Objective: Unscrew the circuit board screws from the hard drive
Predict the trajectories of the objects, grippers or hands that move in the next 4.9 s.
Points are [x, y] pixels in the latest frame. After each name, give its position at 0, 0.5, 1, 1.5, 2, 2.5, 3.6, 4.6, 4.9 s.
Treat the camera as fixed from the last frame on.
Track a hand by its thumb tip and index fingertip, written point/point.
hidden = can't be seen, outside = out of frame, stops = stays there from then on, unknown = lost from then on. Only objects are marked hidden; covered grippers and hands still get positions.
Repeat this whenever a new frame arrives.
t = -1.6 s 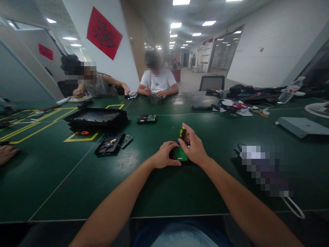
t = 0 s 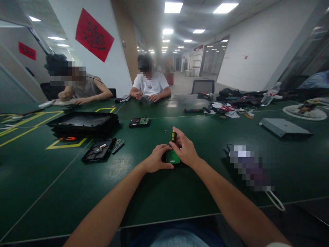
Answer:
right hand: [172, 143]/[174, 127] [173, 143]/[174, 127] [174, 141]/[175, 126] [174, 141]/[176, 125] [174, 141]/[177, 126] [174, 141]/[177, 126] [178, 139]/[178, 125] stops

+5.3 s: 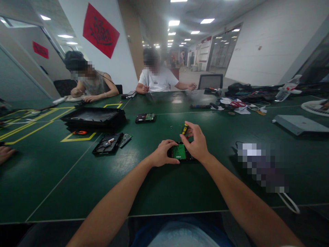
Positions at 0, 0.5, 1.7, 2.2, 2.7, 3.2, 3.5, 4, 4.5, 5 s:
yellow and black screwdriver: [184, 130] [184, 131] [183, 131] [184, 131] [178, 126] [177, 122] [181, 124] [177, 123] stops
left hand: [179, 164]/[179, 144] [179, 163]/[179, 145] [179, 164]/[180, 144] [179, 163]/[180, 144] [178, 154]/[176, 138] [177, 151]/[176, 136] stops
right hand: [184, 135]/[186, 121] [182, 136]/[185, 122] [182, 137]/[183, 122] [185, 133]/[182, 121] [181, 123]/[178, 119] [179, 119]/[177, 116] [180, 120]/[182, 117] [178, 118]/[175, 116] [175, 121]/[177, 120] [177, 118]/[174, 122]

